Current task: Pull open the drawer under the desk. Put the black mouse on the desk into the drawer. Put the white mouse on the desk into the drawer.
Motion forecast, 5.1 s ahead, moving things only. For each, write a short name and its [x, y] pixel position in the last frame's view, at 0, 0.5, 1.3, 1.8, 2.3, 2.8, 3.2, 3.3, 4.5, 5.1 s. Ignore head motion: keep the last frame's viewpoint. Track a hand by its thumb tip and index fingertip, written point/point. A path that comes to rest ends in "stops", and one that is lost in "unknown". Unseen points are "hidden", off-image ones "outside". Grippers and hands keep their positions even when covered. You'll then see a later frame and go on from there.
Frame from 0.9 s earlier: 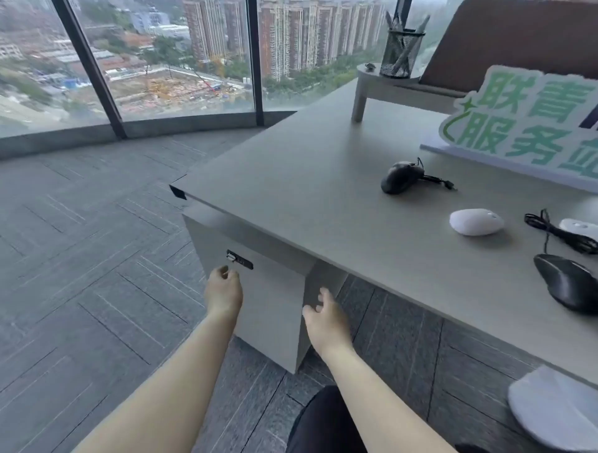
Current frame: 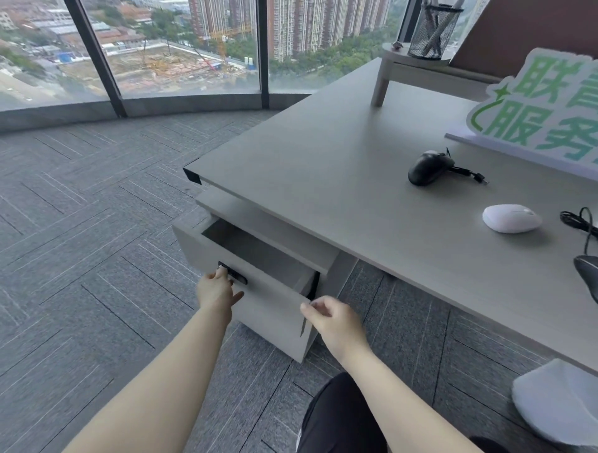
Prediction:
gray cabinet drawer: [248, 266] [209, 318] [203, 334] stops
black wired mouse: [430, 168] [430, 168] [430, 168] [430, 168] [439, 173] [405, 128] [208, 179] [186, 219] [210, 308] [210, 308]
larger black wired mouse: [589, 276] [589, 276] [589, 276] [589, 276] [588, 265] outside [353, 202] [293, 230] [262, 301] [262, 301]
left hand: [224, 270]/[226, 273] [129, 361]/[142, 360] [321, 250]/[330, 239] [469, 199]/[463, 170] [448, 186]/[441, 165] [426, 142]/[398, 111] [222, 199]/[195, 166] [201, 235]/[176, 206] [239, 236]/[235, 223] [525, 238]/[512, 193]
right hand: [302, 304]/[305, 313] outside/[231, 440] [415, 278]/[403, 277] [567, 262]/outside [584, 263]/[586, 257] outside [327, 198]/[339, 154] [271, 232]/[281, 195] [276, 242]/[269, 229] outside

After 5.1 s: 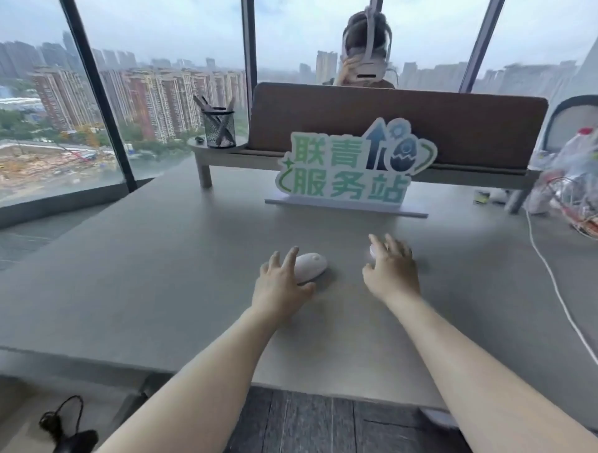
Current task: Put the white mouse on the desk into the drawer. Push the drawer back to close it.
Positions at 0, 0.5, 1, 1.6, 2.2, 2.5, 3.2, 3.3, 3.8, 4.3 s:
gray cabinet drawer: [61, 420] [61, 420] [61, 420] [61, 420] [61, 420] [61, 420] outside outside [11, 436] [39, 405]
rounded white mouse: [306, 268] [295, 266] outside outside outside outside outside outside hidden hidden
slim white mouse: [381, 251] [371, 263] [42, 402] outside outside outside outside outside outside hidden
left hand: [311, 285]/[295, 248] [304, 272]/[293, 252] outside outside outside outside outside outside [20, 431]/[38, 409] [59, 401]/[66, 379]
right hand: [372, 266]/[375, 237] [369, 269]/[368, 255] [25, 429]/[40, 370] outside outside outside outside outside [104, 439]/[158, 386] [127, 397]/[151, 383]

